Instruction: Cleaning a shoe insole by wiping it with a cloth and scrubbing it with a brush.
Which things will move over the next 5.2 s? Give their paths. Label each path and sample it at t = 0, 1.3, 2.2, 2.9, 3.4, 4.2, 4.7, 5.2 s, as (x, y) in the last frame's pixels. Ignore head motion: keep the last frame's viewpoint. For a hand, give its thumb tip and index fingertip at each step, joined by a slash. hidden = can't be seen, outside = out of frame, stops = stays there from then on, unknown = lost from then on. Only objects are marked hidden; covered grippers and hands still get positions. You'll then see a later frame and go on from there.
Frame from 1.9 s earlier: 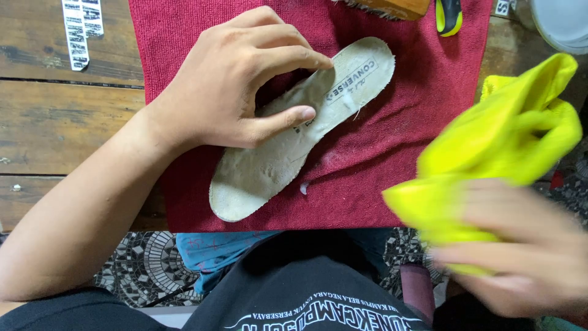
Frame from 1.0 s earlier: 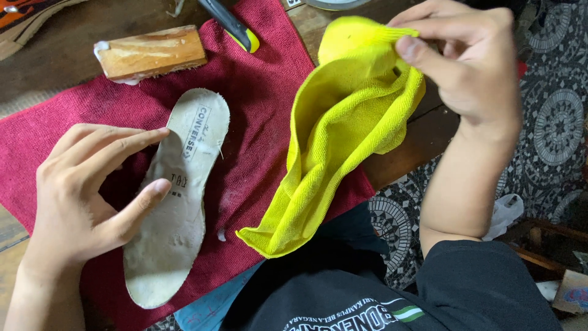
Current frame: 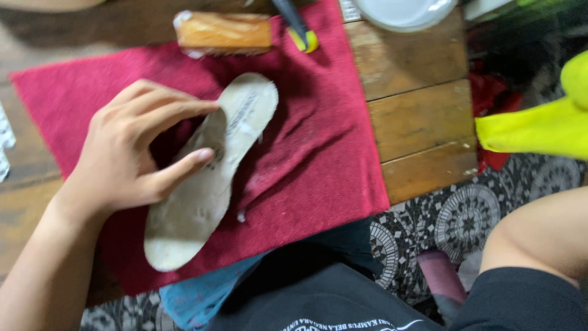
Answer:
yellow microfiber cloth: (551, 124) (388, 100) (381, 98) (384, 96) (371, 99) (367, 99) (387, 110) (383, 111)
left hand: (215, 153)/(216, 112) (232, 180)/(223, 100) (229, 172)/(226, 107) (230, 170)/(225, 106) (229, 171)/(227, 106) (228, 168)/(226, 109) (226, 176)/(224, 109) (226, 174)/(223, 110)
right hand: (559, 85)/(580, 63) (284, 73)/(268, 82) (280, 82)/(276, 91) (293, 107)/(286, 118) (273, 87)/(266, 86) (278, 123)/(278, 136) (301, 92)/(294, 80) (295, 100)/(294, 92)

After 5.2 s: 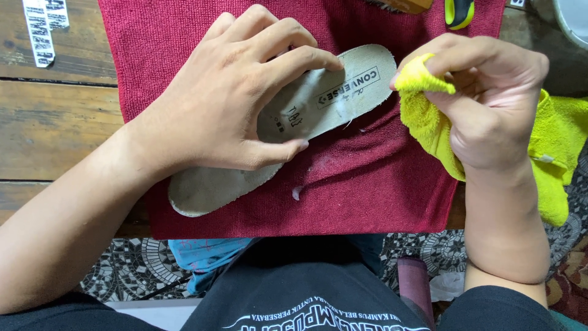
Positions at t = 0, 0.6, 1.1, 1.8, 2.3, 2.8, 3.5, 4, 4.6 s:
yellow microfiber cloth: (540, 143) (522, 140) (505, 131) (503, 129) (504, 130) (501, 128) (490, 129) (489, 129) (501, 134)
right hand: (414, 86)/(425, 76) (394, 63)/(419, 49) (370, 43)/(360, 39) (377, 63)/(366, 80) (379, 91)/(365, 110) (363, 112)/(363, 130) (367, 67)/(358, 82) (360, 92)/(351, 109) (358, 111)/(366, 124)

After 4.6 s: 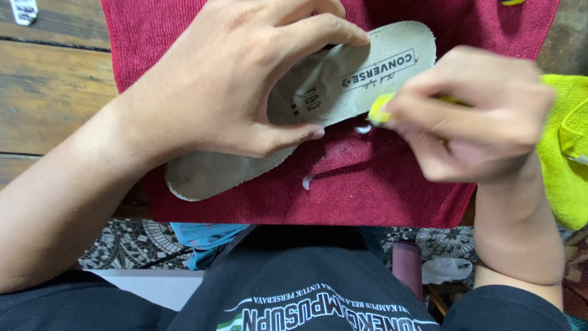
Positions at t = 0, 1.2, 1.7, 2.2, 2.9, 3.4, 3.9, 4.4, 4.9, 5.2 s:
yellow microfiber cloth: (558, 138) (511, 139) (527, 145) (513, 140) (526, 124) (544, 156) (533, 141) (526, 126) (519, 122) (522, 122)
right hand: (385, 97)/(392, 113) (359, 122)/(354, 138) (393, 59)/(389, 68) (360, 136)/(358, 148) (386, 190)/(381, 193) (416, 71)/(414, 77) (421, 90)/(403, 98) (370, 142)/(373, 150) (380, 160)/(382, 162) (387, 165)/(388, 168)

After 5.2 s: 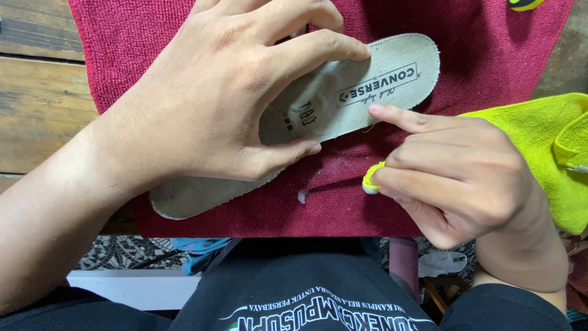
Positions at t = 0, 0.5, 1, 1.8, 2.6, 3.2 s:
yellow microfiber cloth: (533, 138) (562, 139) (539, 173) (514, 157) (507, 161) (522, 183)
left hand: (314, 141)/(359, 58) (312, 136)/(358, 56) (301, 146)/(354, 57) (312, 135)/(353, 62) (309, 137)/(343, 66) (269, 83)/(311, 43)
right hand: (384, 181)/(385, 182) (382, 174)/(383, 176) (360, 73)/(365, 77) (333, 138)/(337, 145) (333, 135)/(337, 147) (373, 45)/(375, 50)

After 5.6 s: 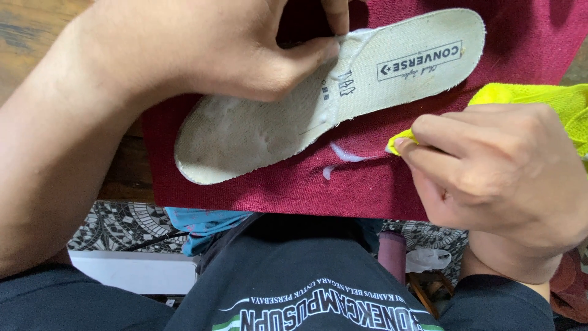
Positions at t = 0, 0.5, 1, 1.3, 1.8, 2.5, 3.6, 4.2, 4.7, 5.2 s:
beige Converse shoe insole: hidden (345, 121) (350, 93) (347, 92) (345, 89) (346, 89) (346, 91) (344, 90) (346, 99) (347, 92)
yellow microfiber cloth: (542, 103) (489, 141) (528, 99) (562, 168) (544, 153) (537, 131) (543, 163) (523, 131) (542, 134) (550, 147)
right hand: (404, 128)/(452, 172) (422, 110)/(433, 111) outside (434, 20)/(437, 27) (416, 28)/(404, 24) (410, 58)/(377, 66) (411, 44)/(410, 40) (379, 32)/(370, 36) (364, 66)/(349, 83) (362, 105)/(348, 125)

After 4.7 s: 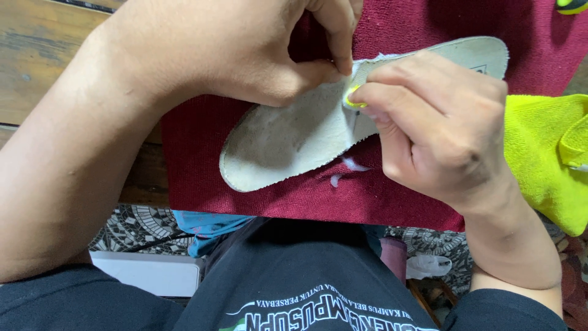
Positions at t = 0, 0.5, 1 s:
yellow microfiber cloth: (537, 152) (546, 163) (571, 152)
right hand: (372, 83)/(357, 97) (369, 118)/(355, 136) (384, 149)/(382, 153)

